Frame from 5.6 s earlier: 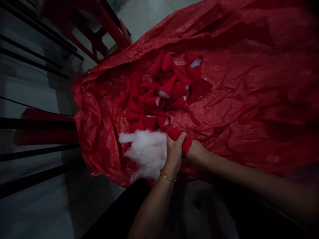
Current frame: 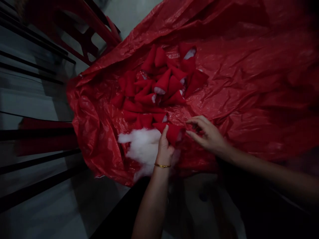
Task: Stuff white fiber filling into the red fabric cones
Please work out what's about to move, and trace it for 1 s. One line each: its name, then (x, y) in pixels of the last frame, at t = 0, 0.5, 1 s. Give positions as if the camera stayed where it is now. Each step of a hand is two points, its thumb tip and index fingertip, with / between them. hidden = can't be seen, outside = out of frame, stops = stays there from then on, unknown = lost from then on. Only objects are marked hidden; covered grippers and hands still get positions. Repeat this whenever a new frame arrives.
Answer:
red fabric cone: (177, 132) (180, 132) (191, 124)
right hand: (188, 132)/(184, 124) (191, 143)/(190, 142) (185, 136)/(181, 131)

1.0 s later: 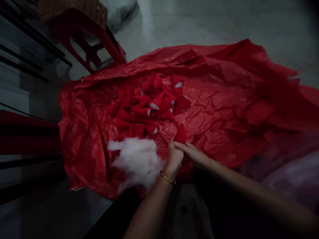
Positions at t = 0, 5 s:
left hand: (185, 144)/(180, 138) (79, 180)/(88, 182)
right hand: (176, 144)/(172, 141) (158, 111)/(156, 105)

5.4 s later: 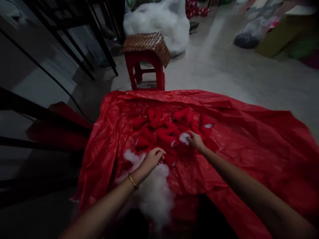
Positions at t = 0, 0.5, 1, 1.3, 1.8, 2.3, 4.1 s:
red fabric cone: hidden (169, 140) (169, 140) (169, 140) (169, 140) (166, 159) (174, 173)
left hand: (162, 153)/(164, 155) (171, 191)/(173, 193) (158, 184)/(160, 185) (165, 178)/(168, 178) (166, 144)/(174, 137) (170, 165)/(169, 155) (182, 175)/(178, 169)

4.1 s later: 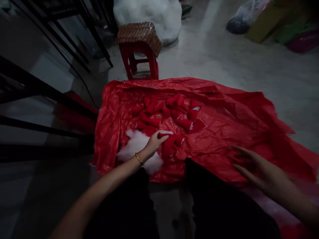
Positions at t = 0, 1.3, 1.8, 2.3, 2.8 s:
red fabric cone: (164, 136) (148, 140) (140, 134) stops
tuft of white fiber filling: hidden hidden (155, 137) (143, 144) (143, 139)
right hand: (217, 157)/(214, 139) (149, 146)/(148, 145) (154, 136)/(158, 134) (144, 141)/(144, 146) (142, 140)/(145, 135)

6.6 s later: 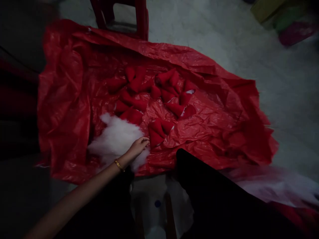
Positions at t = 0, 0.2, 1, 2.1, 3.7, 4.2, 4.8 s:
red fabric cone: (156, 138) (156, 138) (170, 129) (144, 141) (180, 111) (177, 115) (180, 112)
tuft of white fiber filling: hidden hidden hidden (148, 144) (181, 121) (178, 116) hidden
left hand: (150, 142)/(150, 141) (148, 143)/(148, 142) (173, 137)/(171, 131) (147, 137)/(146, 139) (173, 105)/(175, 107) unknown

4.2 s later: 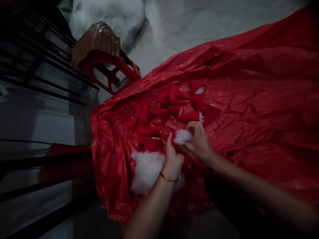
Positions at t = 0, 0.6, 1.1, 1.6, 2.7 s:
red fabric cone: (175, 141) (177, 135) (175, 135) (183, 137) (188, 145)
right hand: (183, 138)/(185, 128) (186, 155)/(178, 151) (186, 155)/(179, 153) (184, 150)/(173, 142) (185, 152)/(178, 141)

